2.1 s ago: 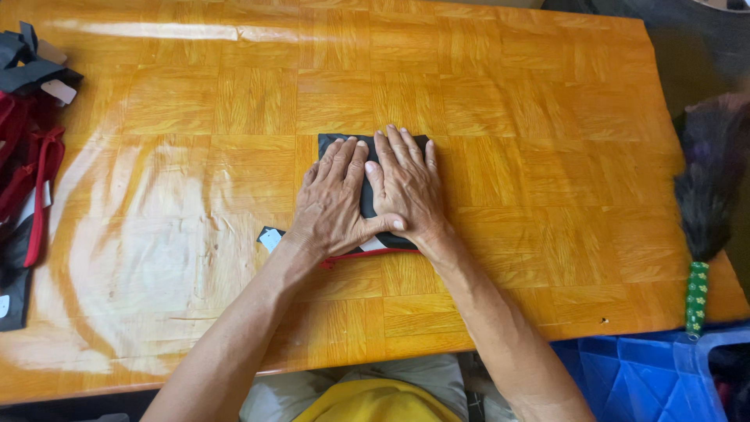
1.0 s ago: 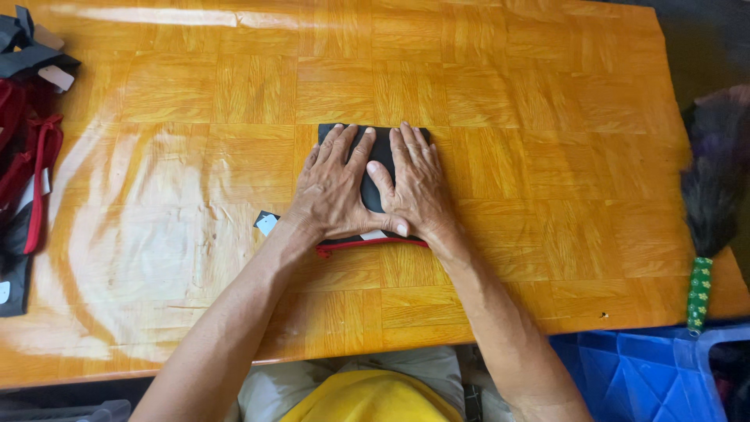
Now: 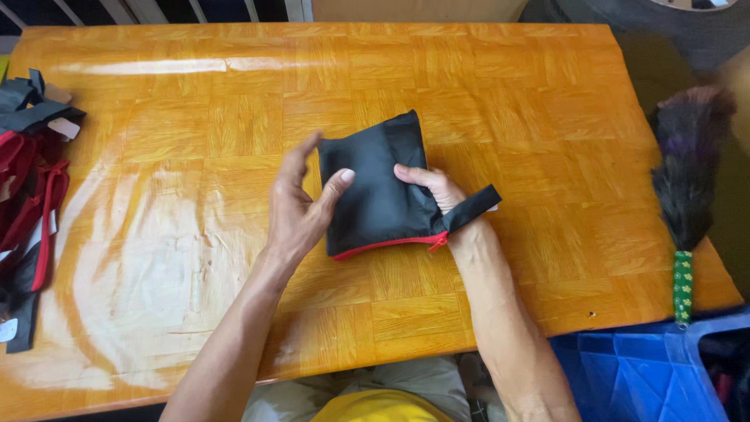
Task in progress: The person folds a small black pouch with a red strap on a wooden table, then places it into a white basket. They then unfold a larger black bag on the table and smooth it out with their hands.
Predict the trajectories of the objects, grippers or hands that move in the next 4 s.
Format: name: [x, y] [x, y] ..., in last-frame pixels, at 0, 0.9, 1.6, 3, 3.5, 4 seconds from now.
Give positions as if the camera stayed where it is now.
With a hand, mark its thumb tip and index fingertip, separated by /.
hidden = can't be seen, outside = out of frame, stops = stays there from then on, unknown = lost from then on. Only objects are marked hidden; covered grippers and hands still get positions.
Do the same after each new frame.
small black pouch with red zipper: [375, 188] [364, 193] [340, 202] outside outside outside
left hand: [353, 180]/[321, 137] [310, 152]/[301, 152] [242, 149]/[322, 167] outside outside outside
right hand: [390, 179]/[382, 173] [369, 177]/[397, 166] [366, 172]/[362, 173] outside outside outside

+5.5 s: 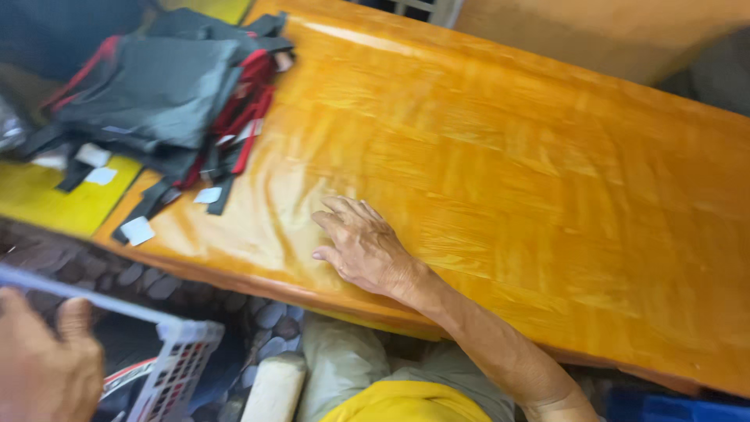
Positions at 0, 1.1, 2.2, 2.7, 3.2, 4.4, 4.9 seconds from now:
large black nylon bag: hidden outside outside [572, 230] [459, 168] [467, 134] [467, 134]
feather duster with green handle: outside outside outside outside outside [458, 119] [713, 260]
left hand: [147, 288]/[87, 259] outside outside unknown
right hand: [318, 263]/[317, 230] outside [728, 408]/[748, 405] [703, 399]/[711, 393] [647, 308]/[644, 302] [474, 230]/[470, 186] [677, 295]/[706, 281]

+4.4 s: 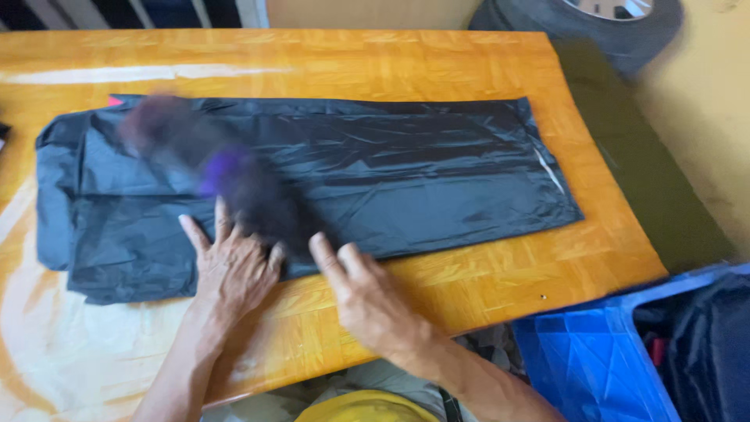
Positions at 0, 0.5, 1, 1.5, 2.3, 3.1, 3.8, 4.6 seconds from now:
feather duster with green handle: [264, 205] [588, 201] [224, 206] [377, 174] [575, 174] [442, 189] [595, 183] [596, 196]
left hand: [284, 251]/[274, 205] [296, 246]/[271, 202] [277, 284]/[197, 201] [283, 239]/[238, 194] [259, 194]/[210, 143] [242, 170]/[212, 141] [248, 174]/[212, 140] [251, 169]/[213, 137]
right hand: [357, 287]/[332, 242] [570, 249]/[589, 222] [311, 253]/[274, 221] [433, 261]/[417, 214] [588, 242]/[594, 222] [477, 279]/[475, 232] [592, 235]/[610, 224] [526, 127]/[525, 130]

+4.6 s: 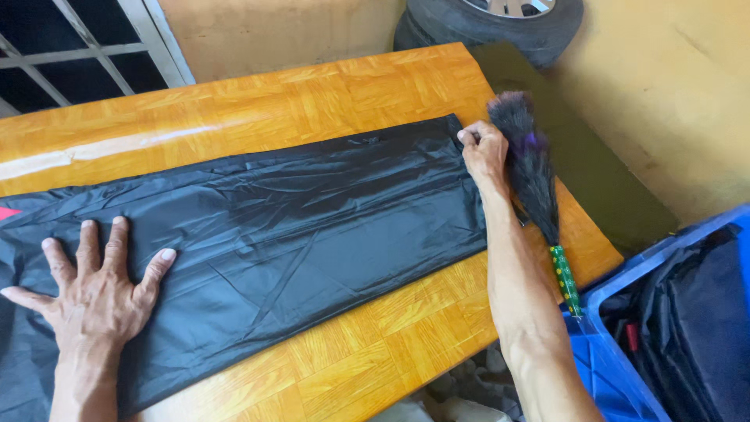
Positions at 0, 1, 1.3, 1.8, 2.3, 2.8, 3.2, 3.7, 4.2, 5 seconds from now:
large black nylon bag: [223, 256] [245, 247] [248, 249] [239, 239] [270, 234] [272, 226] [279, 223] [279, 224] [283, 220] [271, 224]
left hand: [170, 253]/[122, 224] [173, 252]/[122, 223] [177, 259]/[125, 223] [392, 178]/[386, 154] [433, 150]/[432, 140] [435, 139]/[438, 121] [448, 143]/[461, 124] [446, 145]/[440, 146] [439, 138]/[434, 142] [435, 166]/[437, 143]
right hand: [461, 140]/[460, 143] [454, 178]/[449, 171] [460, 165]/[455, 159] [453, 167]/[445, 161] [462, 150]/[456, 141] [464, 142]/[457, 141] [459, 146]/[450, 138] [482, 175]/[477, 165] [493, 184]/[499, 190] [490, 173]/[482, 171]

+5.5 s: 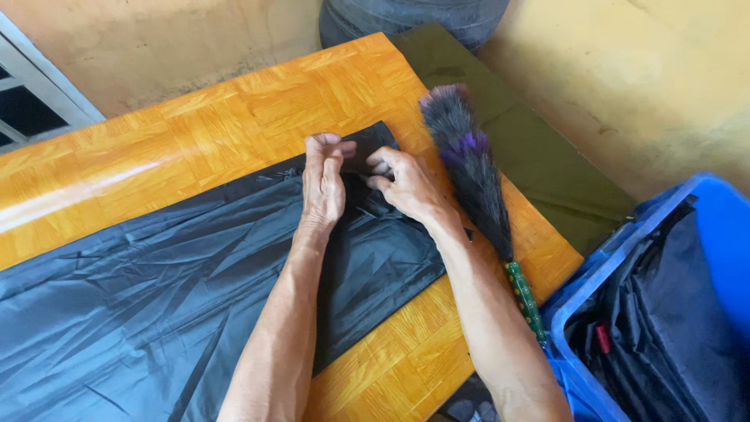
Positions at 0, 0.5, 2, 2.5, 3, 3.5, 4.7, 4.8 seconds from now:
large black nylon bag: [152, 326] [148, 327] [157, 318] [136, 363] stops
left hand: [340, 161]/[342, 146] [343, 169]/[342, 149] [365, 199]/[367, 180] [356, 205]/[349, 172] [337, 228]/[302, 176] [76, 309]/[28, 280] outside outside
right hand: [368, 185]/[364, 171] [372, 175]/[380, 183] [380, 171]/[386, 147] [363, 194]/[360, 168] [346, 194]/[363, 165] [345, 196]/[368, 164] outside/[20, 337] outside/[21, 337]

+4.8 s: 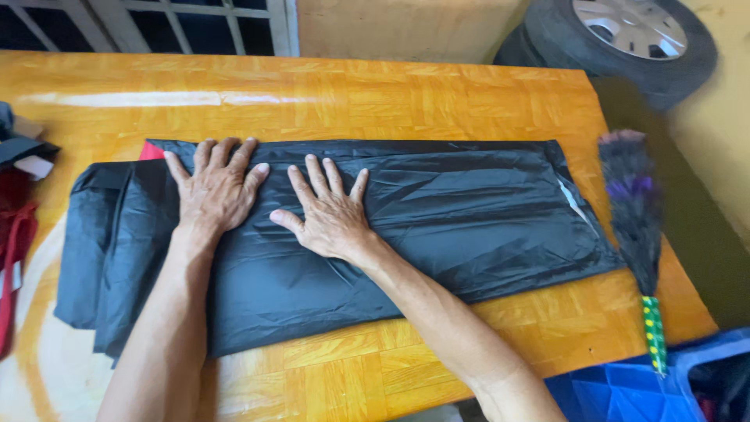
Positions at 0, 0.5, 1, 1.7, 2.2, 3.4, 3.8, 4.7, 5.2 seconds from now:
large black nylon bag: [330, 232] [330, 232] [330, 232] [330, 232] [330, 232] [330, 232] [350, 230] [342, 241] [348, 232]
left hand: [267, 175]/[255, 147] [262, 170]/[255, 151] [265, 178]/[265, 144] [358, 237]/[325, 190] [293, 214]/[269, 182] [355, 316]/[332, 266] [372, 323]/[360, 276] [369, 346]/[332, 335] [372, 312]/[368, 262]
right hand: [275, 222]/[293, 174] [399, 193]/[418, 158] [465, 181]/[493, 156] [435, 192]/[461, 151] [305, 217]/[314, 184] [335, 182]/[334, 155] [378, 170]/[374, 168] [422, 347]/[428, 312] [556, 290]/[580, 269]

